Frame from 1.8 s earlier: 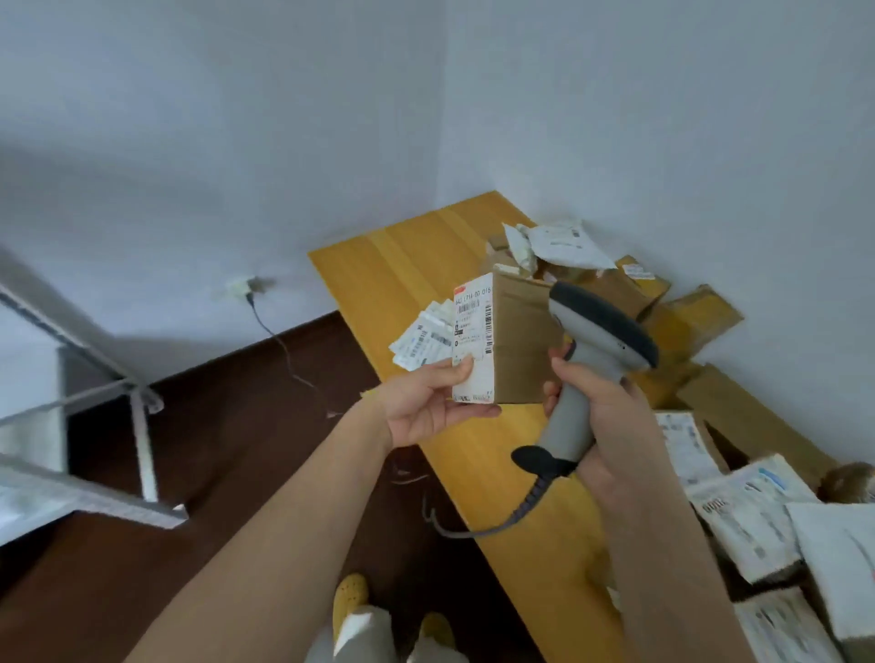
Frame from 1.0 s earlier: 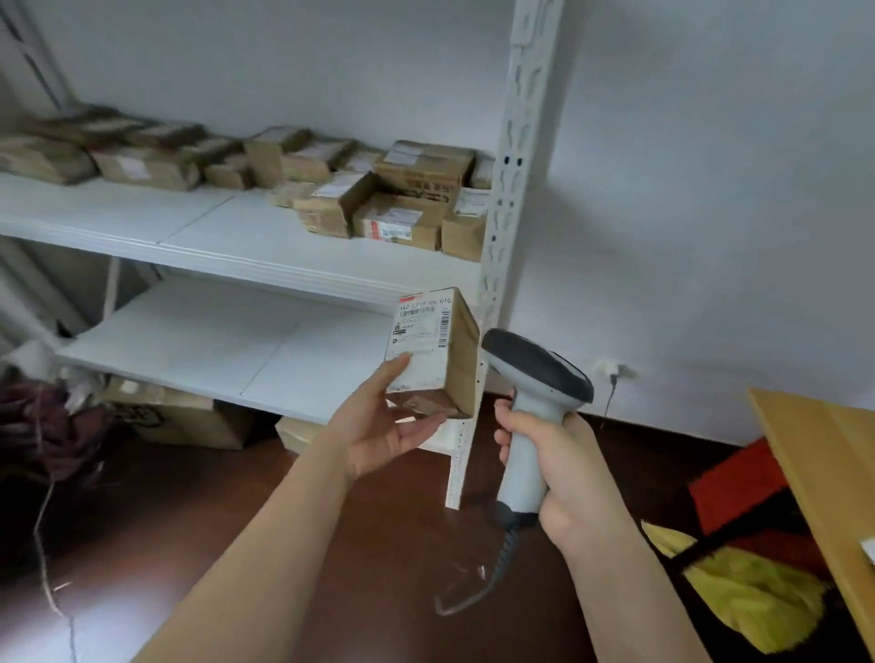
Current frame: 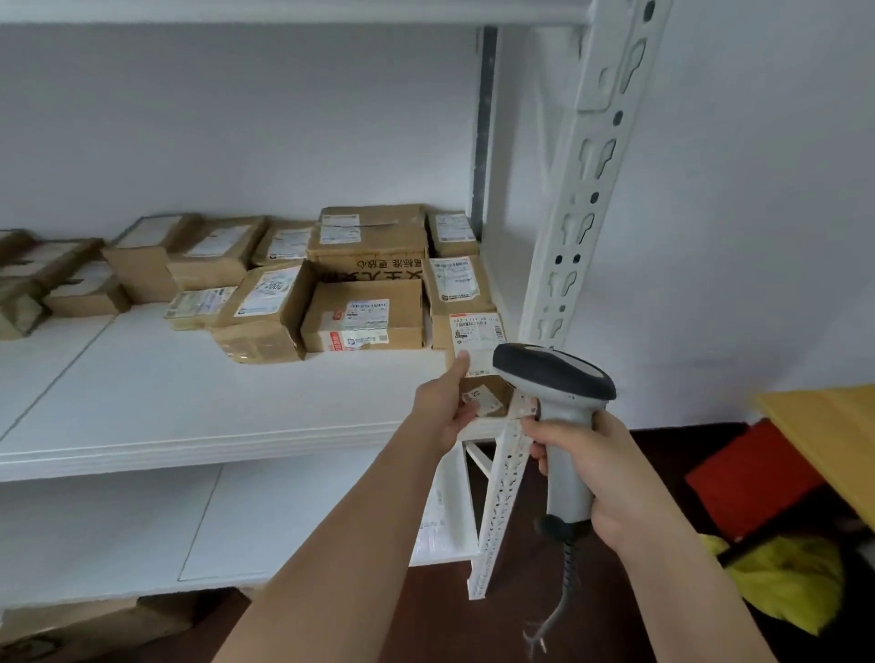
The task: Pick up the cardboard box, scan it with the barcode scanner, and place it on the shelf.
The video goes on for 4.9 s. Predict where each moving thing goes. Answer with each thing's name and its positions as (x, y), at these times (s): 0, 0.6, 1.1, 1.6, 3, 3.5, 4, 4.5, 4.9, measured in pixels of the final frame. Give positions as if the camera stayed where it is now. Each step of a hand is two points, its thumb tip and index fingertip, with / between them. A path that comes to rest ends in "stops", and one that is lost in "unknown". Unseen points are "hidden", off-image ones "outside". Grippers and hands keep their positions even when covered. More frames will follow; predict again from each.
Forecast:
gray barcode scanner: (562, 427) (811, 600) outside outside outside outside outside outside outside
left hand: (470, 353)/(477, 375) (584, 510)/(597, 510) outside outside outside outside outside outside outside
right hand: (519, 426)/(528, 411) (742, 564)/(758, 547) outside outside outside outside outside outside outside

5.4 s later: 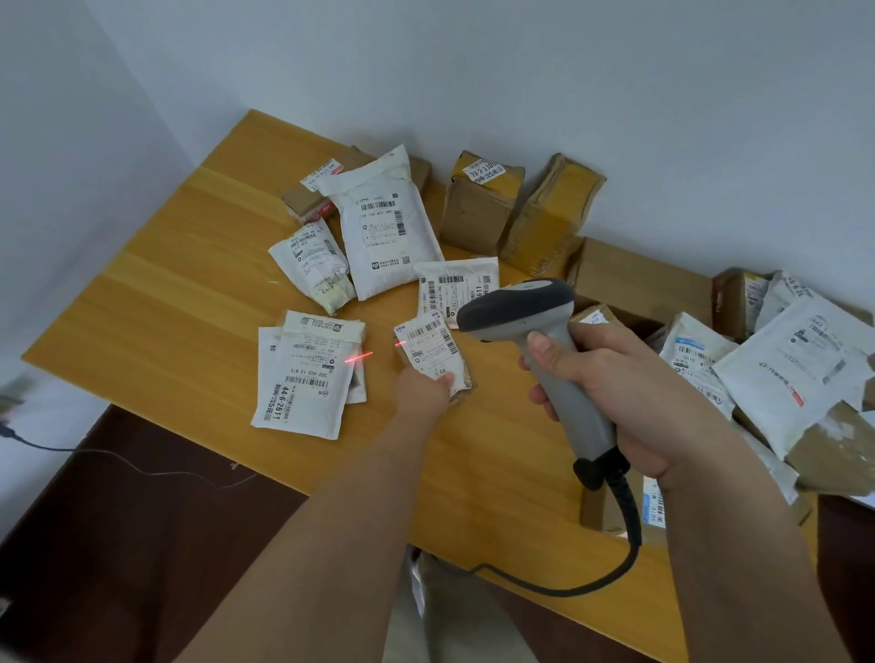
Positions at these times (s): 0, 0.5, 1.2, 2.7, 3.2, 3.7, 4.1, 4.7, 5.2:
gray barcode scanner: (551, 362) (519, 396) outside hidden hidden outside (606, 543) (545, 313) (550, 302)
small cardboard box with white label: (433, 355) (423, 401) outside hidden hidden hidden hidden hidden hidden
left hand: (447, 373)/(423, 367) (410, 428)/(408, 425) outside unknown
right hand: (521, 336)/(515, 338) (478, 393)/(482, 384) outside unknown

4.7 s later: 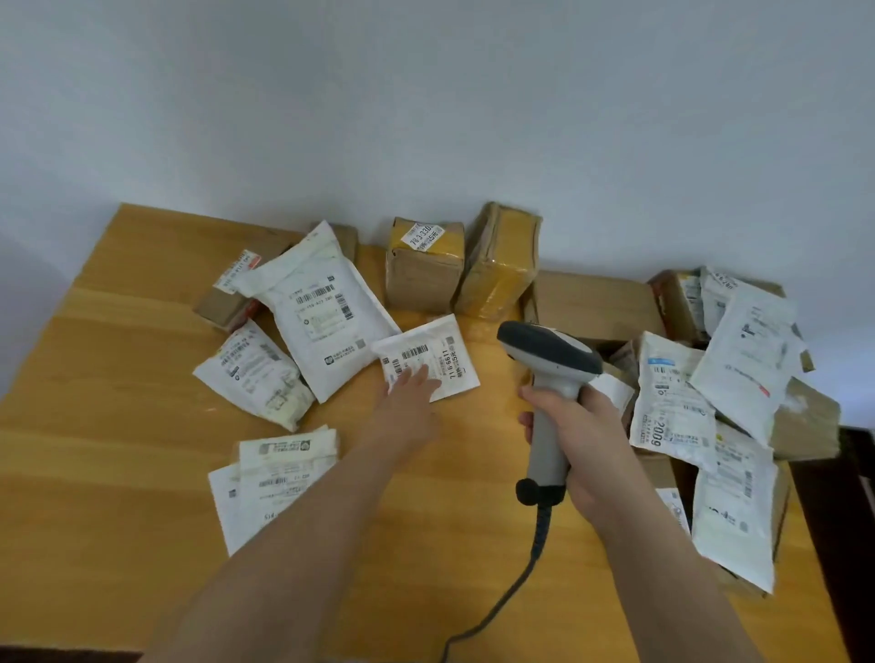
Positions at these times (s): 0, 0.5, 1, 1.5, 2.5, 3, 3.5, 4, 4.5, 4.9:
gray barcode scanner: (551, 399) (546, 378) (548, 376) (578, 399) (598, 467) (592, 465) (591, 448) (627, 454) (651, 456) (650, 452)
cardboard box with yellow tape: (424, 264) (432, 256) (425, 319) (426, 335) (441, 432) (439, 431) (441, 422) stops
left hand: (430, 410)/(433, 377) (444, 278)/(437, 218) (419, 327)/(384, 343) (419, 358)/(415, 359) (442, 460)/(396, 423) (433, 443)/(405, 430) (421, 457)/(423, 429) (418, 456)/(427, 433) (422, 455)/(423, 436) (422, 456)/(419, 431)
right hand: (519, 385)/(528, 376) (515, 369)/(521, 363) (517, 367)/(524, 360) (550, 389)/(555, 380) (572, 443)/(567, 440) (566, 449)/(557, 446) (559, 434)/(558, 444) (594, 436)/(600, 457) (613, 442)/(610, 457) (617, 441)/(606, 454)

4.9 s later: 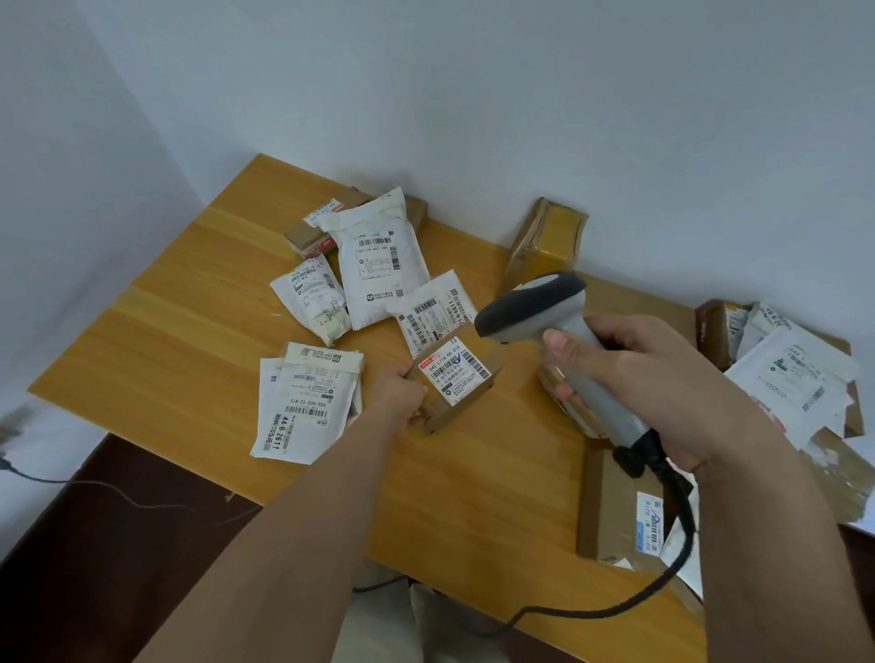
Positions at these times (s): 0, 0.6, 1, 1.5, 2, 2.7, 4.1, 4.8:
gray barcode scanner: (567, 353) (502, 394) (288, 574) hidden hidden hidden hidden outside
cardboard box with yellow tape: (453, 376) (400, 382) (148, 584) hidden hidden hidden hidden hidden
left hand: (422, 388)/(426, 367) (362, 448)/(359, 416) outside/(139, 642) unknown
right hand: (538, 332)/(537, 354) (462, 403)/(480, 386) (212, 627)/(249, 531) unknown

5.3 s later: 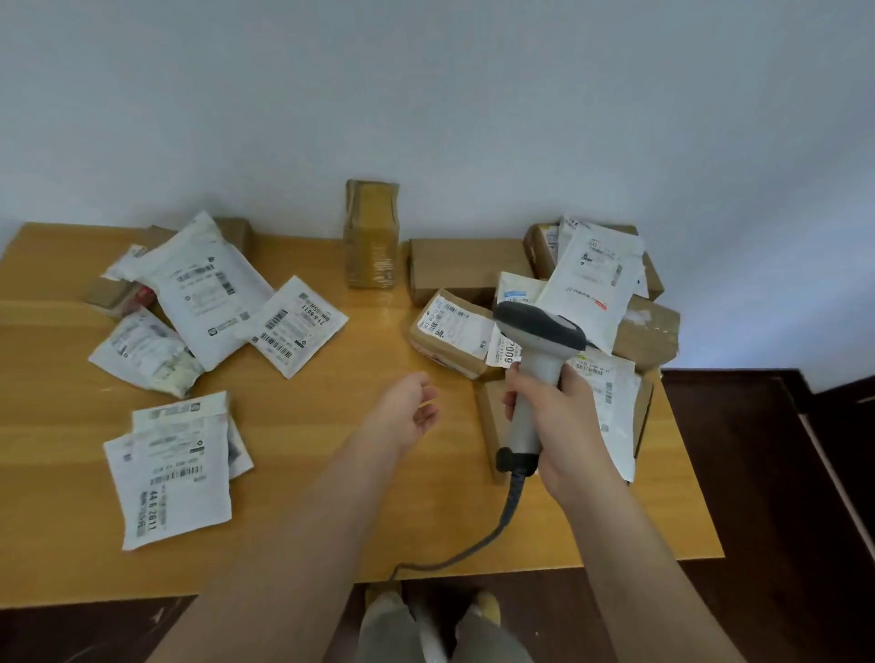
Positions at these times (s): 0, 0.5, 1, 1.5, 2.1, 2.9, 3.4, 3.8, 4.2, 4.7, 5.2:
gray barcode scanner: (535, 373) (530, 335) (438, 330) (432, 330) (436, 338) (413, 370) (424, 404) (528, 482) outside hidden hidden
flat cardboard box with red-printed tape: (455, 332) (454, 331) (358, 381) (353, 384) (355, 385) (335, 393) (323, 393) (346, 467) outside hidden hidden
left hand: (428, 378)/(430, 383) (466, 345)/(458, 355) (342, 382)/(312, 401) (351, 413)/(338, 416) (350, 414)/(326, 421) (339, 424)/(315, 427) (329, 428)/(301, 432) (361, 509)/(325, 521) outside unknown
right hand: (505, 371)/(514, 366) (514, 335)/(513, 328) (421, 316)/(415, 324) (410, 305)/(405, 323) (412, 303)/(409, 325) (384, 331)/(377, 357) (389, 365)/(382, 389) (498, 457)/(481, 470) outside unknown

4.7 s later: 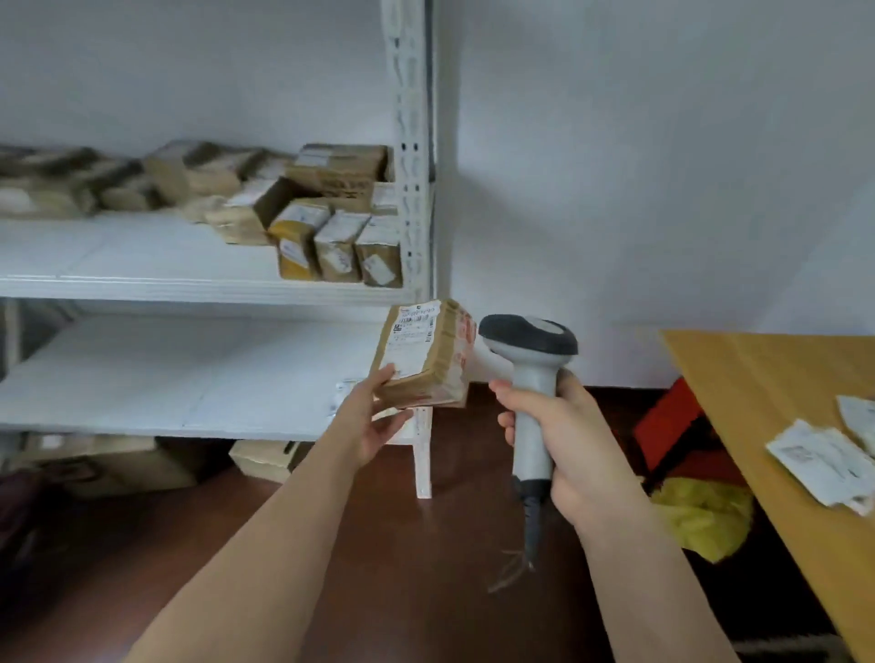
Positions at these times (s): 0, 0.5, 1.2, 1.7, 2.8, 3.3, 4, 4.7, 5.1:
gray barcode scanner: (532, 387) (295, 305) (254, 236) (275, 267) outside outside outside outside outside
flat cardboard box with red-printed tape: (424, 354) (202, 308) (235, 236) (231, 241) hidden hidden hidden hidden hidden
left hand: (400, 369)/(399, 376) (179, 326)/(187, 336) (221, 243)/(216, 260) (230, 302)/(237, 299) outside outside outside outside outside
right hand: (490, 385)/(506, 364) (259, 305)/(285, 285) (231, 238)/(247, 226) (253, 262)/(275, 255) outside outside outside outside outside

